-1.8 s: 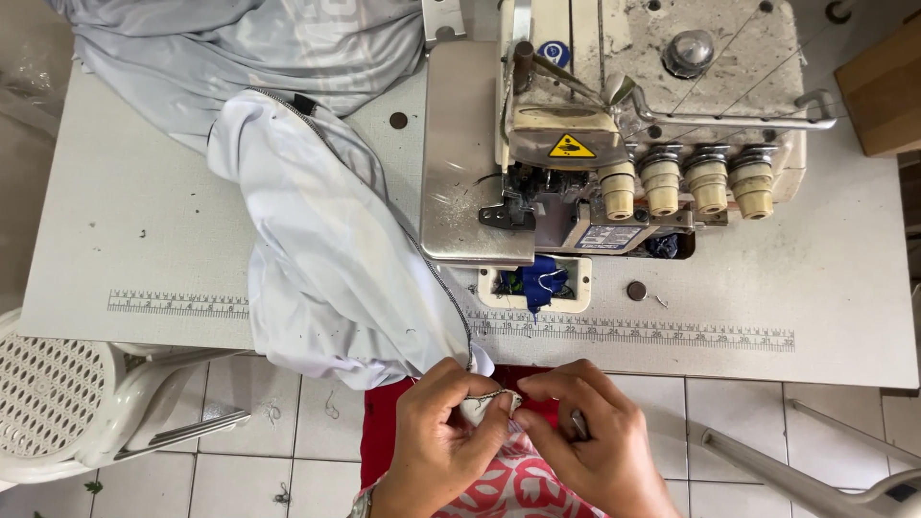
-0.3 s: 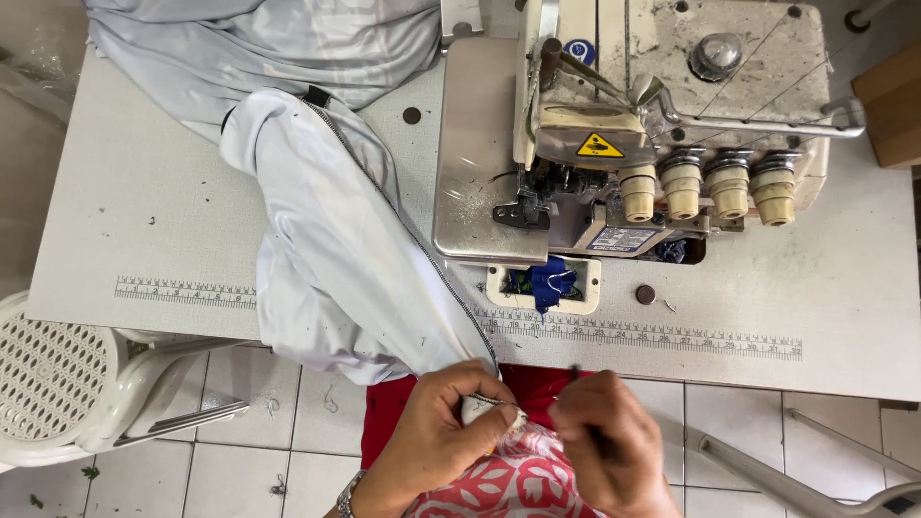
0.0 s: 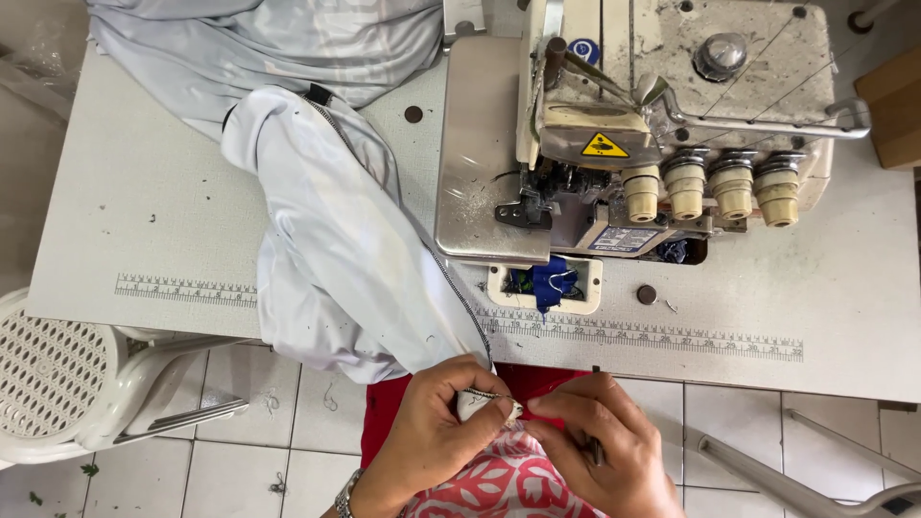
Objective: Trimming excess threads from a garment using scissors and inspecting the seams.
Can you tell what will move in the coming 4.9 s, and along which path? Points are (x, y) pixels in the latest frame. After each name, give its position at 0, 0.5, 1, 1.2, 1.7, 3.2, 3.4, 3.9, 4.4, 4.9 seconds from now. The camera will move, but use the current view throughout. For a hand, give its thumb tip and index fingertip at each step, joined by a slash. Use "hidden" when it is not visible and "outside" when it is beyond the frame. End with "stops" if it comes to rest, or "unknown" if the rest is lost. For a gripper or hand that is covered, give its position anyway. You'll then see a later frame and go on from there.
light grey jersey with black and orange trim: (354, 248) (354, 249) (354, 249) (354, 248) (354, 249) (336, 232) (268, 227) (305, 221) (303, 227) (312, 228)
large black-handled scissors: (594, 452) (585, 438) (580, 432) (572, 431) (586, 436) (785, 364) (814, 327) (803, 310) stops
left hand: (512, 402)/(511, 407) (512, 404)/(511, 408) (516, 406)/(514, 410) (520, 409)/(519, 414) (518, 407)/(517, 411) (355, 311)/(362, 308) (157, 72)/(163, 109) (452, 364)/(420, 356) (427, 370)/(427, 364) (463, 368)/(474, 368)
right hand: (535, 424)/(544, 407) (550, 414)/(552, 412) (536, 417)/(541, 409) (539, 417)/(544, 415) (531, 421)/(536, 404) (689, 307)/(688, 294) (710, 287)/(702, 258) (626, 314)/(633, 283) (497, 357)/(482, 361) (469, 379)/(466, 357)

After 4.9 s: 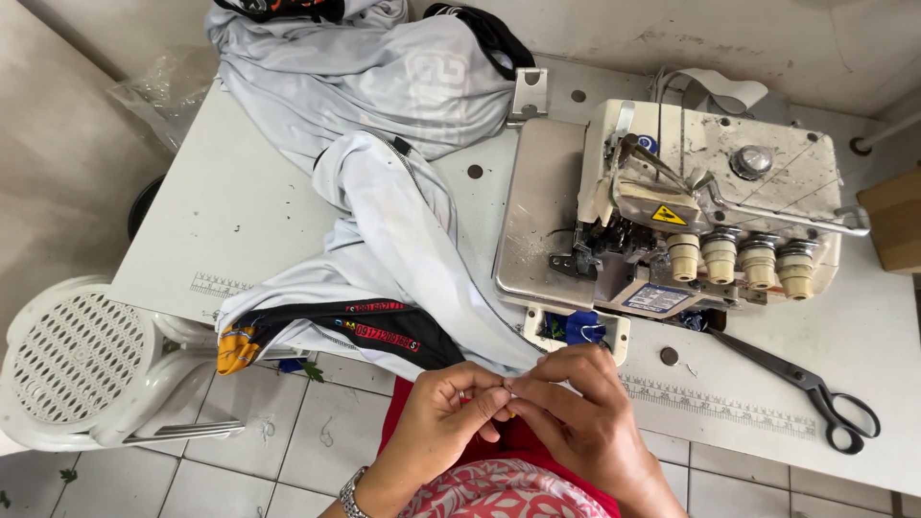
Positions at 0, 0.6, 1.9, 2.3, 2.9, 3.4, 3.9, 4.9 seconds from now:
light grey jersey with black and orange trim: (396, 252) (396, 253) (401, 256) (406, 252) (404, 251) (403, 244) (408, 251) (414, 257)
left hand: (505, 392)/(513, 396) (511, 401)/(510, 405) (466, 377)/(471, 370) (492, 388)/(493, 385) (497, 388)/(499, 390) (452, 380)/(459, 380) (472, 383)/(477, 384) (504, 434)/(495, 444)
right hand: (516, 399)/(517, 378) (543, 399)/(539, 403) (522, 385)/(523, 377) (503, 394)/(512, 387) (515, 411)/(522, 393) (579, 378)/(561, 379) (513, 395)/(513, 386) (531, 437)/(535, 418)

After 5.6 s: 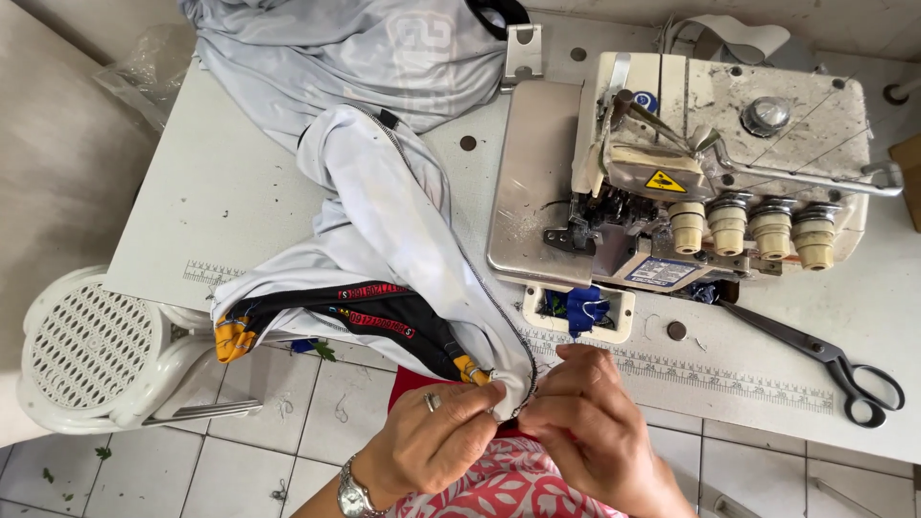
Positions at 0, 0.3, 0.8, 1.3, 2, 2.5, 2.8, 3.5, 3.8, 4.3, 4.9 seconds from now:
left hand: (494, 415)/(486, 421) (499, 417)/(493, 423) (492, 425)/(487, 432) (496, 423)/(490, 435) (492, 423)/(489, 428) (501, 422)/(503, 412) (491, 410)/(502, 409) (496, 398)/(508, 406) (492, 393)/(499, 407) (464, 390)/(480, 393) (415, 368)/(434, 378)
right hand: (539, 414)/(535, 416) (528, 419)/(528, 416) (529, 423)/(529, 417) (580, 415)/(575, 418) (601, 407)/(606, 399) (542, 398)/(530, 400) (550, 413)/(543, 404) (547, 394)/(545, 394) (560, 403)/(555, 412) (572, 431)/(579, 457) (491, 397)/(488, 363)

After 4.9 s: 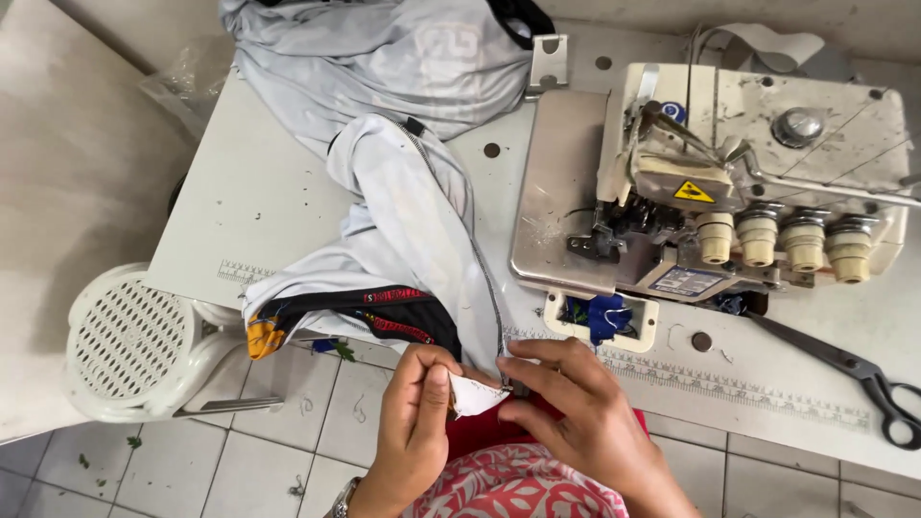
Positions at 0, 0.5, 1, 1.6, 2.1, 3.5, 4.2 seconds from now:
left hand: (440, 370)/(457, 380) (467, 376)/(483, 379) (436, 368)/(455, 367) (484, 378)/(497, 400) (491, 384)/(486, 423) (486, 432)/(482, 448) (485, 441)/(480, 460)
right hand: (513, 400)/(511, 367) (538, 442)/(522, 445) (518, 404)/(502, 369) (503, 399)/(507, 366) (522, 407)/(516, 373) (526, 421)/(523, 405) (564, 422)/(551, 422)

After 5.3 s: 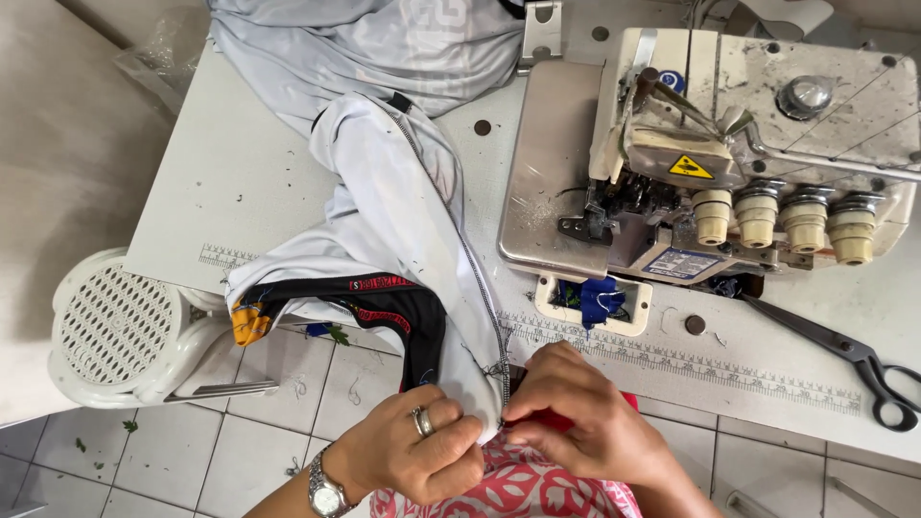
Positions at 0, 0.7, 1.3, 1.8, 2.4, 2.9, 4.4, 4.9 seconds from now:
light grey jersey with black and orange trim: (404, 230) (403, 230) (395, 228) (392, 230) stops
large black-handled scissors: (846, 348) (846, 348) (846, 348) (846, 348) (846, 348) (846, 348) (690, 427) (684, 413)
left hand: (470, 437)/(458, 457) (520, 455)/(503, 448) (510, 359)/(522, 353) (513, 358)/(505, 369) (524, 360)/(515, 322) (511, 339)/(522, 313) (534, 366)/(527, 330) (539, 381)/(537, 337)
right hand: (516, 428)/(518, 415) (521, 416)/(514, 407) (541, 397)/(535, 375) (546, 374)/(540, 372) (533, 368)/(542, 359) (751, 351)/(765, 335) (564, 380)/(587, 382) (560, 386)/(577, 383)

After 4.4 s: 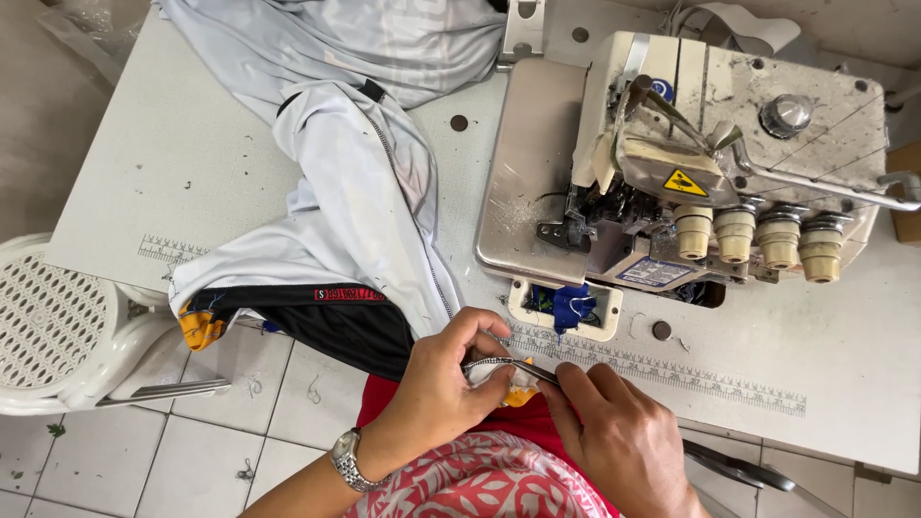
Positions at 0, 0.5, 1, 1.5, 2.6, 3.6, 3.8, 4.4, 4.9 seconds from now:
large black-handled scissors: (676, 445) (671, 430) (661, 424) (677, 453) (673, 456) (632, 445) (620, 437) (628, 442) (630, 439)
left hand: (512, 374)/(506, 337) (517, 389)/(516, 344) (516, 393)/(515, 345) (516, 392)/(512, 347) (511, 391)/(508, 348) (514, 378)/(498, 334) stops
right hand: (542, 389)/(564, 390) (537, 394)/(554, 391) (554, 398)/(559, 385) (548, 404)/(563, 395) (542, 403)/(556, 394) (541, 395)/(547, 377) (540, 390)/(543, 367) (542, 399)/(546, 374) (544, 402)/(550, 373)

